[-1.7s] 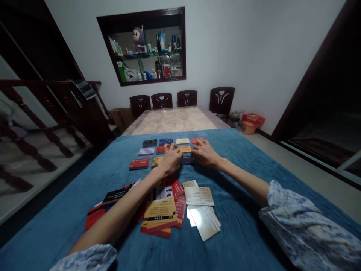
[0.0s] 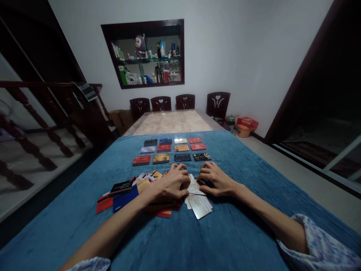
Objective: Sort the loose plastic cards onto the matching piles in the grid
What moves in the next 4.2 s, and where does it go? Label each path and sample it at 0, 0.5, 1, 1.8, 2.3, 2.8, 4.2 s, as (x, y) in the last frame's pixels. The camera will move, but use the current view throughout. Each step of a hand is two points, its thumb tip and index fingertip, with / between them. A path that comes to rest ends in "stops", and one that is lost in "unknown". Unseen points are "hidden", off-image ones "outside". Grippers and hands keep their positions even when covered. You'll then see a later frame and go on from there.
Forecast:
black card with cream back: (196, 188) (195, 185) (194, 183) (194, 186) (194, 187) (194, 185) (193, 176)
left hand: (188, 193)/(186, 190) (188, 187)/(189, 188) (188, 185)/(189, 186) (187, 191)/(186, 190) (186, 190)/(186, 190) (186, 190)/(186, 189) (184, 174)/(188, 177)
right hand: (199, 188)/(198, 184) (199, 190)/(197, 184) (200, 184)/(198, 184) (200, 188)/(196, 184) (199, 191)/(196, 184) (198, 187)/(198, 186) (200, 177)/(198, 179)

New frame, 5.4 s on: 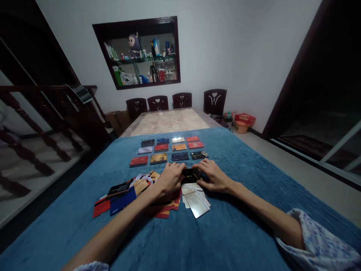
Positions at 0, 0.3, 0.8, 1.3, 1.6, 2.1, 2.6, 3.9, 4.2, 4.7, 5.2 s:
black card with cream back: (191, 175) (190, 172) (194, 163) (199, 152) (201, 151) (201, 153) (201, 154) (198, 155) stops
left hand: (181, 177)/(185, 172) (181, 173)/(185, 169) (186, 172)/(189, 159) (193, 160)/(193, 152) (194, 158)/(194, 152) (194, 159)/(193, 157) (193, 160)/(194, 156) (182, 162)/(187, 162) (179, 166)/(183, 169) (183, 180)/(184, 183) (184, 190)/(182, 190)
right hand: (198, 181)/(191, 169) (198, 179)/(191, 165) (201, 169)/(195, 157) (207, 158)/(200, 148) (208, 156)/(201, 148) (206, 159)/(200, 151) (206, 158)/(201, 152) (203, 154)/(200, 152) (198, 153)/(197, 155) (192, 162)/(191, 164) (196, 191)/(193, 185)

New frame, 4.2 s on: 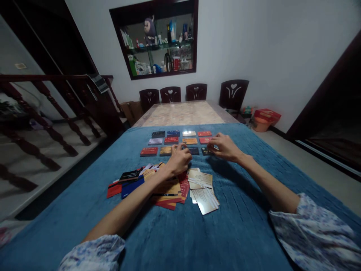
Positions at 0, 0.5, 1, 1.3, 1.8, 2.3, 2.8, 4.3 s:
black card with cream back: (201, 180) (201, 180) (201, 180) (200, 181) (201, 178) (201, 171) stops
left hand: (188, 160)/(192, 163) (191, 174)/(192, 177) (192, 184)/(189, 184) (193, 184)/(190, 185) (194, 180)/(194, 183) (190, 169)/(197, 170) (188, 173)/(199, 166) (192, 174)/(198, 161)
right hand: (210, 148)/(208, 150) (202, 156)/(201, 159) (204, 186)/(202, 180) (205, 188)/(202, 180) (208, 180)/(204, 178) (212, 170)/(205, 165) (212, 174)/(203, 163) (210, 174)/(205, 159)

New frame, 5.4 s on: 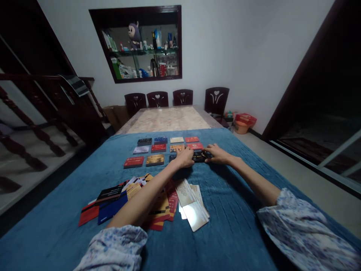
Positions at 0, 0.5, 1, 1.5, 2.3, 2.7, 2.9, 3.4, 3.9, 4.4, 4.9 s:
yellow card with black stripe: hidden hidden hidden hidden (154, 207) (154, 207) (154, 207) (156, 208) (155, 204) (154, 188) (156, 186)
left hand: (192, 162)/(193, 157) (192, 163)/(192, 160) (191, 163)/(192, 160) (187, 163)/(190, 159) (156, 184)/(162, 183) (144, 205)/(150, 204) (144, 216)/(150, 213) (148, 217)/(156, 206) (148, 209)/(151, 210) (141, 192)/(153, 184) (143, 191)/(154, 181)
right hand: (206, 161)/(201, 152) (206, 162)/(201, 153) (207, 162)/(201, 155) (207, 162)/(200, 154) (184, 169)/(180, 168) (165, 198)/(158, 195) (163, 210)/(161, 202) (165, 209)/(161, 199) (164, 206)/(167, 203) (163, 185)/(161, 186) (165, 185)/(159, 180)

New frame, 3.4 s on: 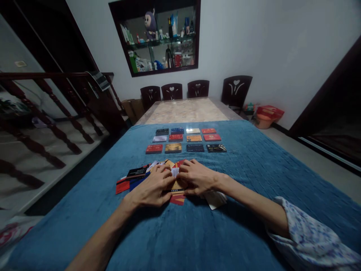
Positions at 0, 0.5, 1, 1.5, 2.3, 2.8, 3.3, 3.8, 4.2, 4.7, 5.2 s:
yellow card with black stripe: (176, 187) (176, 183) (174, 170) (175, 169) (174, 167) (175, 167) (175, 167) (175, 168) (174, 167) (180, 152) (193, 137)
left hand: (170, 193)/(176, 185) (170, 186)/(172, 188) (163, 173)/(173, 167) (164, 172)/(173, 164) (164, 170)/(172, 163) (163, 171)/(172, 163) (163, 173)/(172, 162) (163, 174)/(171, 161) (165, 174)/(171, 159) (172, 161)/(177, 148) (186, 143)/(188, 135)
right hand: (184, 189)/(179, 180) (183, 185)/(185, 184) (182, 168)/(179, 169) (183, 169)/(178, 164) (184, 173)/(175, 162) (185, 170)/(176, 162) (185, 169)/(176, 161) (185, 168)/(176, 160) (185, 168)/(178, 160) (190, 159)/(184, 147) (200, 142)/(196, 134)

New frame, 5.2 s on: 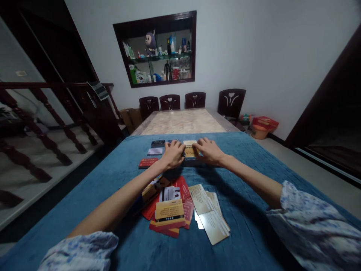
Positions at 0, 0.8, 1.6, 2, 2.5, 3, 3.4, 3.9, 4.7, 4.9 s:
black card with cream back: (200, 199) (200, 199) (200, 199) (200, 199) (200, 199) (200, 199) (200, 199) (206, 199) (204, 185) (206, 187)
right hand: (197, 157)/(193, 148) (197, 152)/(196, 150) (196, 154)/(195, 150) (196, 152)/(195, 149) (199, 157)/(194, 154) (200, 174)/(197, 174) (201, 189)/(197, 186) (204, 190)/(200, 188) (210, 179)/(210, 180) (211, 180)/(212, 182)

